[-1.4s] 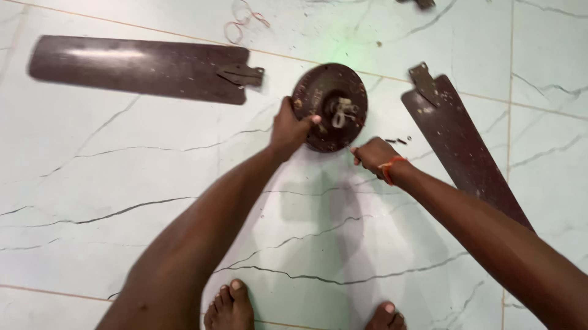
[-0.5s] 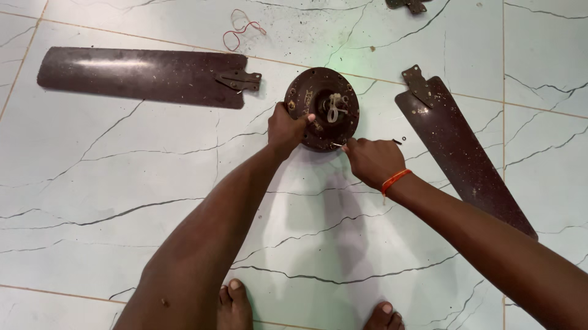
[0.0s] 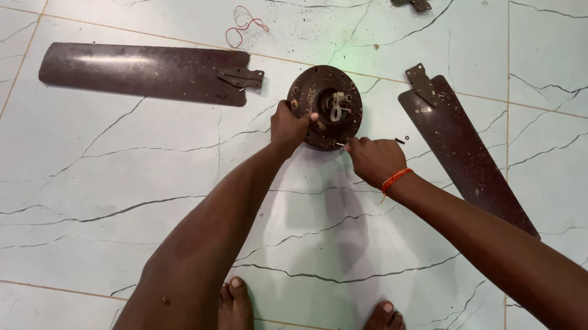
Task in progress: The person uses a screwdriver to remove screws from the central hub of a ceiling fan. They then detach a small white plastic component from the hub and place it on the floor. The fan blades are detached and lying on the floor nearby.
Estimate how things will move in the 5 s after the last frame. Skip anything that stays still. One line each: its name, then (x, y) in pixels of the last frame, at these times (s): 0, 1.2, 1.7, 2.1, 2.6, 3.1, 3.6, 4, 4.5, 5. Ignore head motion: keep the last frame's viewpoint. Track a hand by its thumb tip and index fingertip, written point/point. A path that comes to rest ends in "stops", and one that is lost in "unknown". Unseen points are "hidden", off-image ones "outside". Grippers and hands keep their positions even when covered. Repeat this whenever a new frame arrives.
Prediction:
small blue-handled screwdriver: (345, 146) (339, 150) (338, 151) (342, 149) (350, 146) (359, 133) (346, 146) (340, 146) (349, 144) (349, 145)
left hand: (317, 115)/(293, 109) (318, 116)/(297, 103) (318, 116)/(296, 103) (318, 116)/(295, 105) (316, 116)/(293, 113) (319, 128)/(312, 145) (320, 128)/(319, 143) (323, 128)/(321, 144) (327, 132)/(306, 144) (326, 134)/(303, 145)
right hand: (350, 149)/(360, 153) (341, 151)/(351, 164) (338, 148)/(345, 167) (344, 150)/(351, 160) (352, 149)/(362, 152) (362, 137)/(370, 143) (352, 149)/(351, 146) (355, 142)/(357, 141) (351, 142)/(358, 146) (351, 150)/(352, 136)

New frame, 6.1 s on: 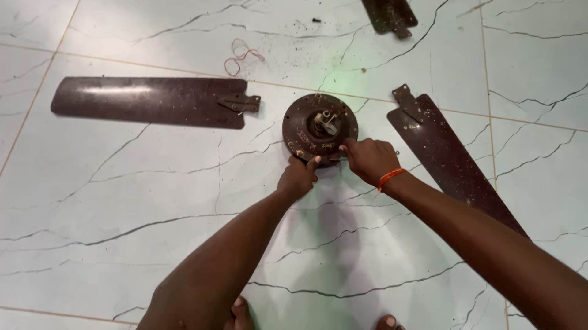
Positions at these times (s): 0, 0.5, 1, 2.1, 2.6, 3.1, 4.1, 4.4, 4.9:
right hand: (344, 150)/(352, 153) (344, 166)/(349, 158) (344, 171)/(344, 154) (344, 160)/(350, 158) (343, 160)/(353, 162) (349, 161)/(350, 155) (344, 156)/(353, 155) (347, 165)/(348, 148) (343, 160)/(354, 157)

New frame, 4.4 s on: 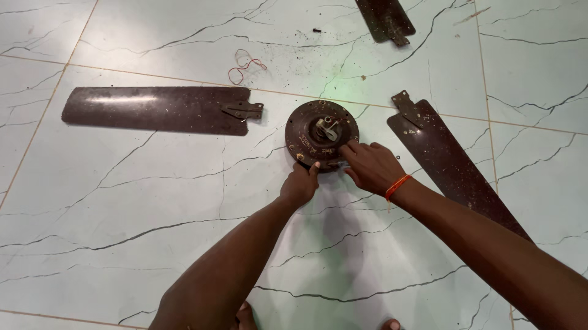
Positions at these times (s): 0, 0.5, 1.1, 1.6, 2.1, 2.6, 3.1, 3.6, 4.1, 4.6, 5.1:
round brown fan motor hub: (322, 137) (322, 136) (322, 134) (323, 133) (323, 131) (323, 134) (327, 137) (323, 131) (324, 131) (327, 124) (329, 127)
small blue-handled screwdriver: (343, 164) (339, 165) (338, 163) (338, 163) (340, 162) (342, 164) (350, 157) (351, 152) (351, 148) (360, 143) (360, 145)
left hand: (318, 164)/(303, 174) (318, 164)/(303, 174) (322, 169)/(302, 173) (327, 170)/(304, 170) (328, 166)/(301, 166) (329, 168)/(311, 169) (318, 150)/(317, 132) (319, 132)/(321, 116) (322, 133)/(323, 117) (326, 113)/(322, 116) (320, 129)/(332, 105)
right hand: (347, 172)/(347, 154) (343, 167)/(353, 164) (342, 162)/(347, 161) (349, 162)/(346, 158) (342, 162)/(349, 156) (349, 168)/(348, 155) (370, 165)/(357, 156) (367, 159)/(361, 152) (365, 154)/(361, 151) (368, 146)/(369, 145) (368, 146)/(371, 143)

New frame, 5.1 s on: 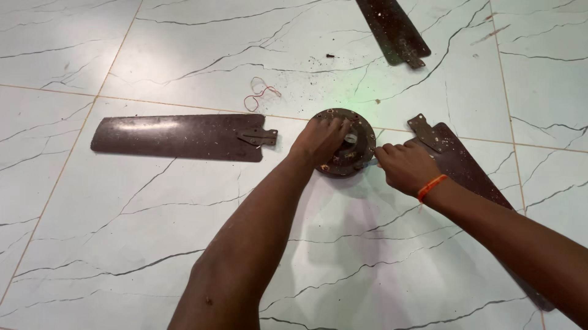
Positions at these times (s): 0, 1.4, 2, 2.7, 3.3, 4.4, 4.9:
left hand: (332, 145)/(343, 120) (323, 153)/(344, 117) (322, 155)/(343, 119) (325, 163)/(342, 121) stops

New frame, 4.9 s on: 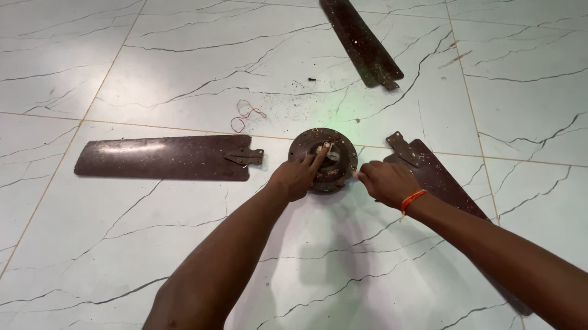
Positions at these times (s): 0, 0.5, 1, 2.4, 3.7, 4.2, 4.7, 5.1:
small blue-handled screwdriver: (356, 176) (358, 175) (352, 172) (353, 172) (354, 161) (360, 161) (348, 162) (338, 162)
left hand: (306, 182)/(324, 145) (303, 181)/(323, 144) (289, 176)/(280, 159) (306, 175)/(303, 177) (318, 158)/(318, 149) (324, 167)/(324, 133) (314, 159)/(322, 139) (314, 149)/(327, 132)
right hand: (358, 175)/(368, 179) (363, 179)/(361, 170) (357, 172)/(359, 166) (365, 178)/(365, 171) (359, 163)/(367, 169) (357, 163)/(364, 166) (350, 164)/(352, 171) (340, 164)/(342, 173)

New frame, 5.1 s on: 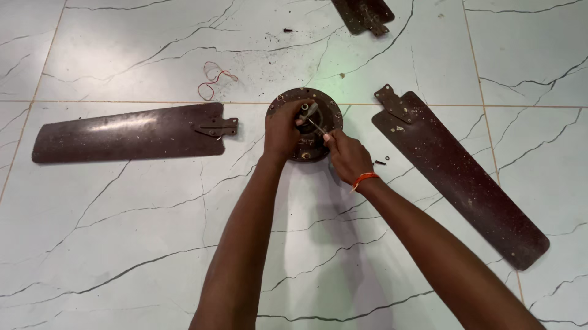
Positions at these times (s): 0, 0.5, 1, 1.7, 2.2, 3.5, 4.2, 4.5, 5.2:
left hand: (297, 121)/(310, 101) (299, 119)/(310, 101) (300, 122)/(310, 103) (304, 131)/(313, 109) (301, 127)/(311, 111) (308, 129)/(313, 108) stops
right hand: (327, 136)/(330, 145) (325, 138)/(328, 149) (325, 139)/(330, 147) (325, 138)/(328, 154) (324, 138)/(321, 157) (326, 135)/(331, 148) (327, 134)/(329, 150) (331, 138)/(329, 149) (324, 135)/(321, 155)

